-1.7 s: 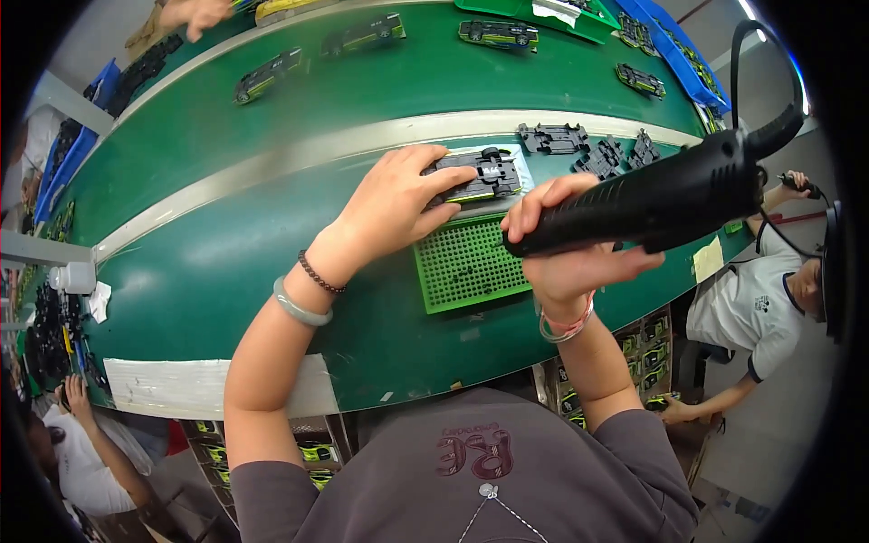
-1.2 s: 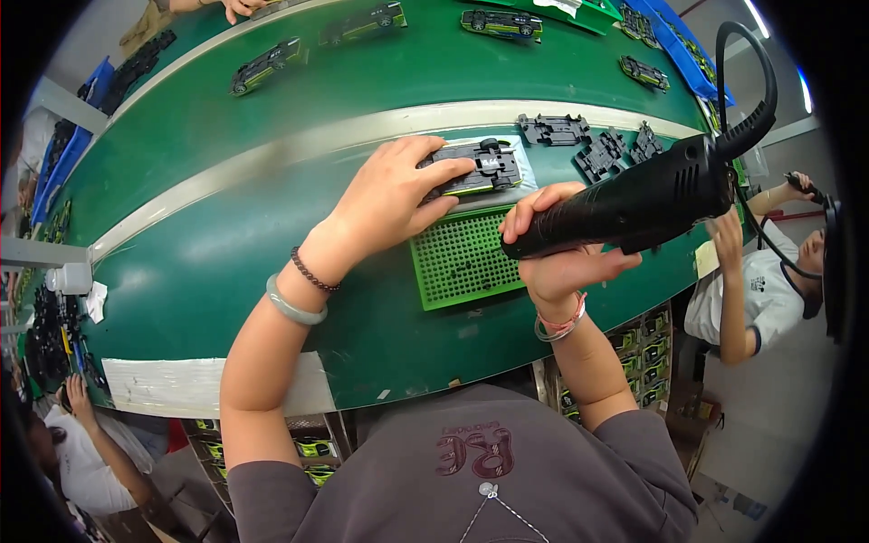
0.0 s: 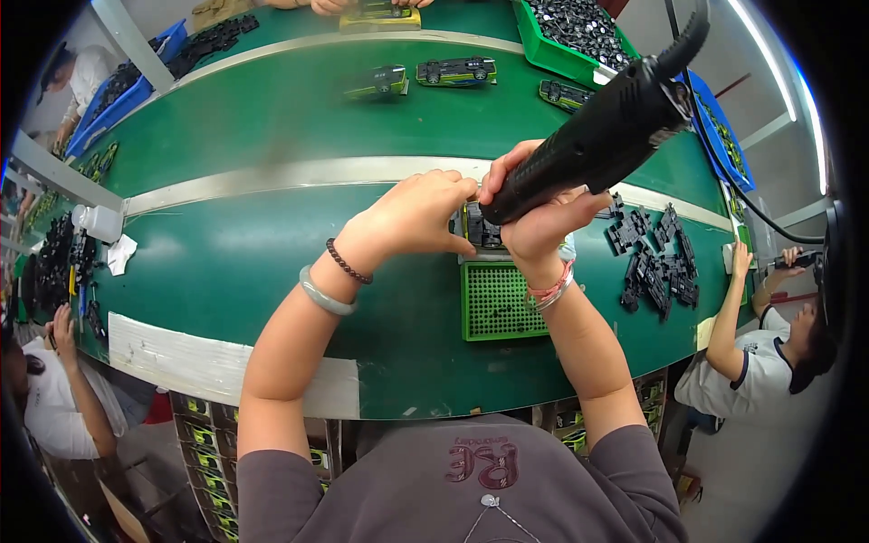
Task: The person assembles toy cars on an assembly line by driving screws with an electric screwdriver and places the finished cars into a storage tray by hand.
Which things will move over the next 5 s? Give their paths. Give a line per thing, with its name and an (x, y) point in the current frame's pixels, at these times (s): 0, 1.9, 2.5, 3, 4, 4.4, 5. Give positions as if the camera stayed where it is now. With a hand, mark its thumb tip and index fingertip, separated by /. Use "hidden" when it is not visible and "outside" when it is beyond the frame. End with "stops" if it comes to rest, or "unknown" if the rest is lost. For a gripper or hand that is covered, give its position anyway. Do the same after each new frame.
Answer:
black electric screwdriver: (587, 147) (656, 268) (661, 265) (671, 250) (656, 257) (654, 267) (661, 263)
green and black toy car: (500, 227) (534, 132) (398, 121) (227, 138) hidden hidden hidden
green and black toy car: (376, 83) (376, 83) (376, 83) (376, 83) (376, 83) (421, 84) (526, 180)
left hand: (466, 250)/(469, 201) (528, 122)/(532, 114) (374, 128)/(374, 94) (188, 162)/(179, 146) (277, 427)/(280, 441) (405, 110)/(407, 82) (495, 203)/(505, 148)
right hand: (623, 208)/(502, 157) (671, 306)/(617, 261) (672, 305)/(624, 256) (688, 285)/(636, 235) (674, 297)/(625, 247) (662, 307)/(617, 261) (672, 307)/(622, 259)

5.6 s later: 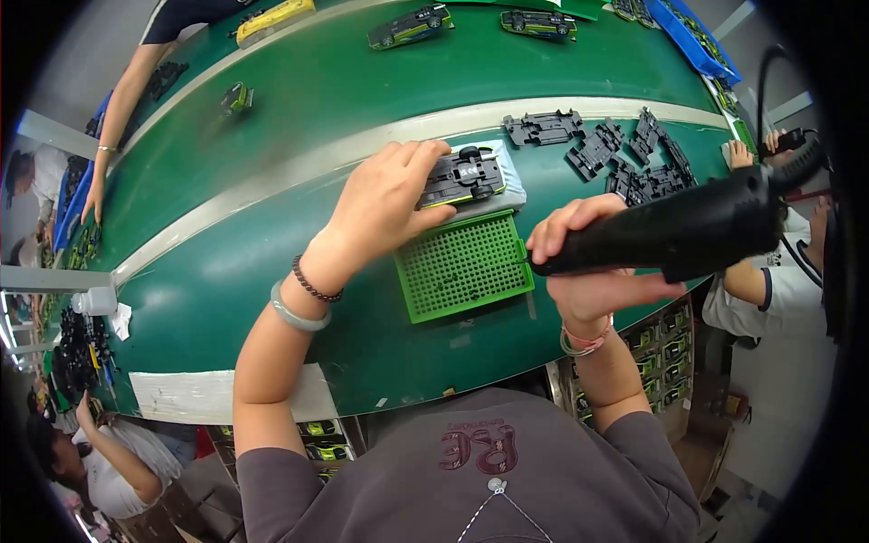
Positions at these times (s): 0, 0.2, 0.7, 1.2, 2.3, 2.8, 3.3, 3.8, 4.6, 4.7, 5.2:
black electric screwdriver: (659, 233) (643, 229) (632, 236) (660, 118) (563, 62) (645, 252) (632, 241) (564, 65) (382, 62) (389, 62) (646, 107)
green and black toy car: (454, 179) (453, 180) (453, 180) (451, 181) (452, 181) (452, 179) (452, 181) (433, 185) (431, 188) (434, 189) (363, 165)
left hand: (445, 209)/(445, 153) (445, 208)/(444, 153) (441, 209)/(443, 155) (419, 219)/(441, 176) (417, 215)/(438, 178) (418, 211)/(439, 174) (414, 217)/(436, 172) (392, 222)/(380, 168) (391, 231)/(385, 183) (391, 232)/(385, 184) (328, 188)/(330, 131)
right hand: (690, 310)/(583, 218) (675, 301)/(569, 222) (651, 303)/(550, 225) (704, 206)/(564, 106) (621, 125)/(503, 108) (673, 318)/(572, 229) (655, 311)/(552, 229) (659, 182)/(445, 97) (408, 137)/(354, 144) (411, 138)/(356, 146) (680, 212)/(503, 103)

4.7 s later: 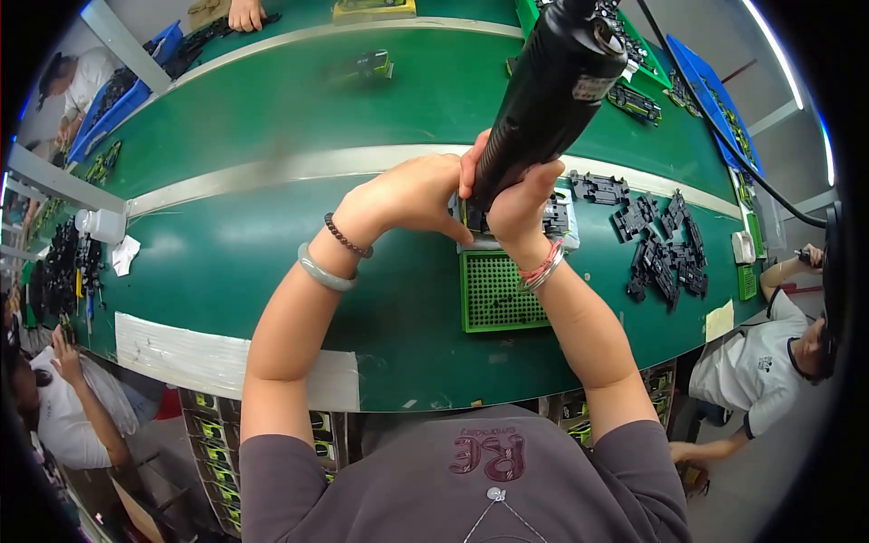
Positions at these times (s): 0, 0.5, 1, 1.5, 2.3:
black electric screwdriver: (546, 100) (707, 199) (631, 239) (655, 262) (674, 263)
green and black toy car: (513, 214) (466, 174) (321, 133) (531, 101) (288, 129)
left hand: (464, 242)/(468, 197) (432, 184)/(445, 133) (333, 140)/(339, 109) (528, 92)/(528, 83) (276, 149)/(271, 113)
right hand: (563, 171)/(473, 156) (715, 274)/(613, 166) (649, 300)/(602, 243) (655, 290)/(613, 253) (683, 301)/(640, 245)

